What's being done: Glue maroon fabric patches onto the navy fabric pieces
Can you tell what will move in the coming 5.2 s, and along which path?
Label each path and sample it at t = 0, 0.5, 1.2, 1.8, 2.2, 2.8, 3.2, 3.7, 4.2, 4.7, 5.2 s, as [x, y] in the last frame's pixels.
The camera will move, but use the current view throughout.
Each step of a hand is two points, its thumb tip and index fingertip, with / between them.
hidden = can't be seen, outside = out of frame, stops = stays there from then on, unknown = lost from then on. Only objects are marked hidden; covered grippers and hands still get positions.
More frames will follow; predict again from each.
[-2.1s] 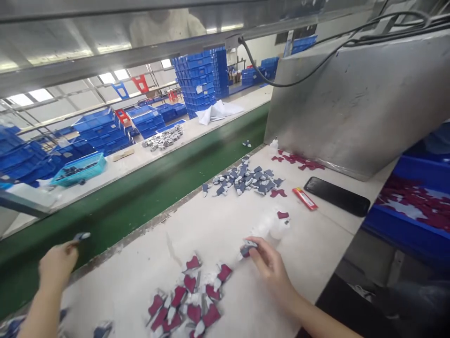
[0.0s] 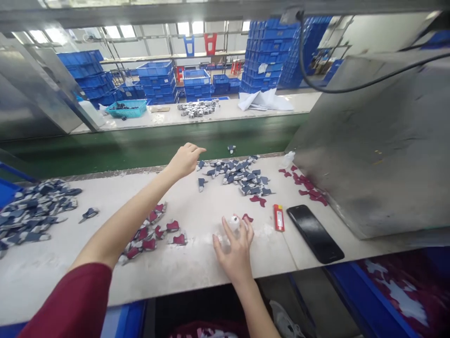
translucent glue bottle: [232, 228] [231, 254] [260, 252] [250, 251] [251, 251] [257, 258] [244, 253] [240, 250] [247, 253] [253, 249] [227, 222]
navy fabric piece: [231, 149] [224, 148] [217, 243] stops
left hand: [196, 158]/[204, 153] [229, 152]/[228, 146] [213, 247]/[215, 244] stops
right hand: [217, 236]/[220, 219] [220, 245]/[226, 234] [251, 246]/[252, 243] [239, 243]/[242, 245] [241, 242]/[244, 246] [249, 248]/[251, 254] [236, 245]/[239, 248] [234, 243]/[236, 247] [243, 244]/[244, 251] [250, 243]/[259, 246] [223, 225]/[231, 212]

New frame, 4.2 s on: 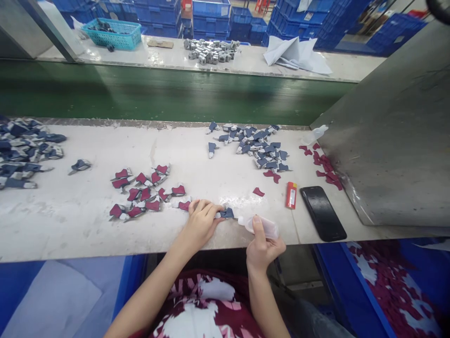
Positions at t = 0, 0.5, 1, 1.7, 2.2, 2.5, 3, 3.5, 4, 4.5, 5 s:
translucent glue bottle: [261, 226] [270, 223] [242, 194] stops
maroon fabric patch: [258, 192] [258, 192] [258, 192] [259, 189] [228, 214] [222, 212] [222, 212] [224, 218] [225, 220] [228, 224] [226, 221]
left hand: [221, 215]/[223, 212] [221, 215]/[224, 212] [221, 215]/[223, 212] [222, 215]/[224, 211] [220, 216]/[222, 210] [220, 216]/[221, 210] [223, 218]/[220, 211] [225, 221]/[222, 208] [226, 222]/[227, 218] [224, 224]/[231, 223] [221, 224]/[232, 212]
right hand: [256, 217]/[252, 223] [263, 217]/[269, 220] [234, 196]/[243, 183] [258, 190]/[254, 187] [232, 213]/[231, 215] [228, 212]/[227, 213] [226, 213]/[225, 214] [227, 218]/[223, 212] [228, 221]/[225, 215] [230, 222]/[229, 220] [232, 217]/[228, 219]

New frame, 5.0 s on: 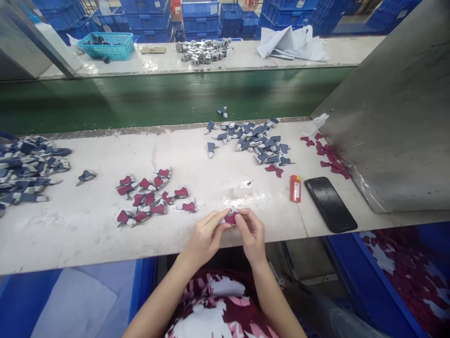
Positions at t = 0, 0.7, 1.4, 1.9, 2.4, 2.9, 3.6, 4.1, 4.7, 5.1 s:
translucent glue bottle: [242, 191] [242, 191] [242, 191] [255, 210] [270, 216] [261, 223] [260, 220] [267, 225] [256, 221] [253, 220]
navy fabric piece: [230, 218] [225, 219] [182, 209] stops
navy fabric piece: [222, 112] [222, 112] [222, 112] [193, 94] [232, 210] [227, 210] stops
maroon fabric patch: [230, 219] [226, 220] [182, 208] stops
left hand: [225, 222]/[235, 210] [227, 223]/[230, 218] [181, 127]/[193, 124] [192, 118]/[192, 114] [222, 214]/[227, 209] [222, 213]/[224, 211] stops
right hand: [236, 215]/[232, 217] [229, 221]/[225, 217] [226, 204]/[231, 184] [242, 205]/[249, 197] [259, 210]/[260, 205] [252, 216]/[250, 215] [251, 214]/[251, 212] [257, 217]/[255, 217] [246, 216]/[245, 214] [244, 215]/[243, 214]

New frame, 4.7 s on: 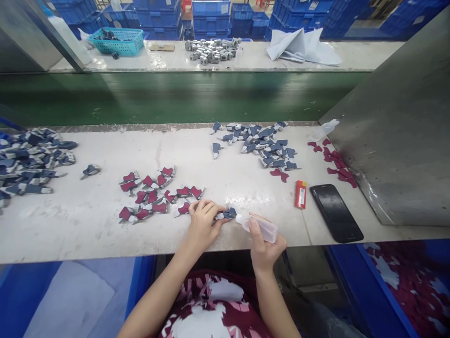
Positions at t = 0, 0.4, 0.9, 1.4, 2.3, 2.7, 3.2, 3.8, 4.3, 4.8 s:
translucent glue bottle: [259, 226] [256, 225] [263, 228] [271, 233] [245, 195] stops
maroon fabric patch: [276, 173] [276, 173] [276, 173] [276, 173] [276, 173] [278, 171] [249, 211] [229, 215] [229, 222] [230, 224]
left hand: [226, 216]/[226, 213] [226, 215]/[226, 214] [225, 216]/[226, 214] [224, 215]/[226, 214] [224, 216]/[225, 214] [223, 215]/[225, 214] [221, 215]/[227, 211] [229, 223]/[227, 212] stops
right hand: [249, 220]/[248, 218] [247, 219]/[246, 217] [255, 220]/[251, 221] [261, 223]/[260, 223] [276, 179]/[270, 174] [273, 168]/[275, 170] [251, 210]/[254, 209] [231, 214]/[233, 215] [232, 221]/[228, 211] [233, 221]/[227, 213]

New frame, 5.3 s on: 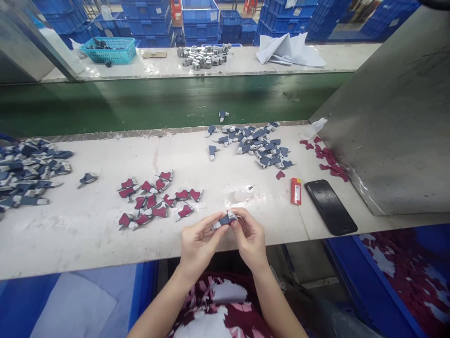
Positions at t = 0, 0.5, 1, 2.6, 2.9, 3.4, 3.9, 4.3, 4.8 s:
translucent glue bottle: [243, 194] [243, 194] [243, 194] [259, 222] [275, 222] [266, 223] [258, 222] stops
navy fabric piece: [225, 221] [228, 222] [227, 229] [185, 212] stops
navy fabric piece: [223, 115] [223, 115] [223, 115] [178, 108] [221, 189] [228, 215] stops
maroon fabric patch: [230, 222] [230, 220] [225, 226] [186, 211] stops
left hand: [227, 227]/[225, 214] [224, 227]/[228, 215] [229, 229]/[230, 224] [181, 112]/[179, 110] [214, 175]/[215, 186] [225, 218]/[226, 215] stops
right hand: [232, 219]/[226, 215] [228, 227]/[231, 213] [236, 226]/[224, 226] [246, 212]/[253, 208] [261, 214]/[264, 206] [252, 218]/[253, 215] [245, 219]/[246, 215] [246, 218]/[247, 215] [249, 218]/[251, 215]

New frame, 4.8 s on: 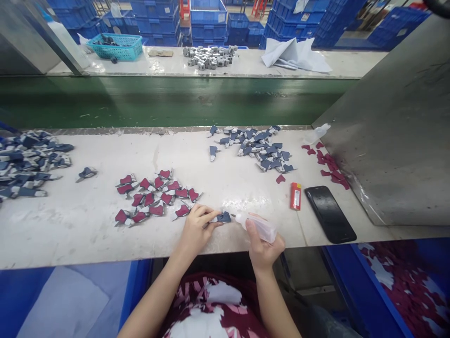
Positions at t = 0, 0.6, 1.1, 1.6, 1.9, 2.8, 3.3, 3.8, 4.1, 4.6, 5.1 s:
translucent glue bottle: [259, 226] [266, 233] [253, 227] [250, 227] [257, 230] [253, 206] [244, 201] stops
maroon fabric patch: [281, 178] [281, 178] [281, 178] [281, 178] [281, 178] [281, 178] [280, 179] [262, 206] [254, 221] [256, 238] [229, 225]
right hand: [247, 220]/[249, 218] [252, 225]/[253, 223] [241, 221]/[242, 218] [239, 222]/[237, 220] [245, 223]/[245, 222] [245, 207]/[267, 202] [279, 189]/[277, 176] [259, 229]/[258, 206] [253, 247]/[248, 225] [261, 245]/[252, 233] [232, 226]/[237, 209]

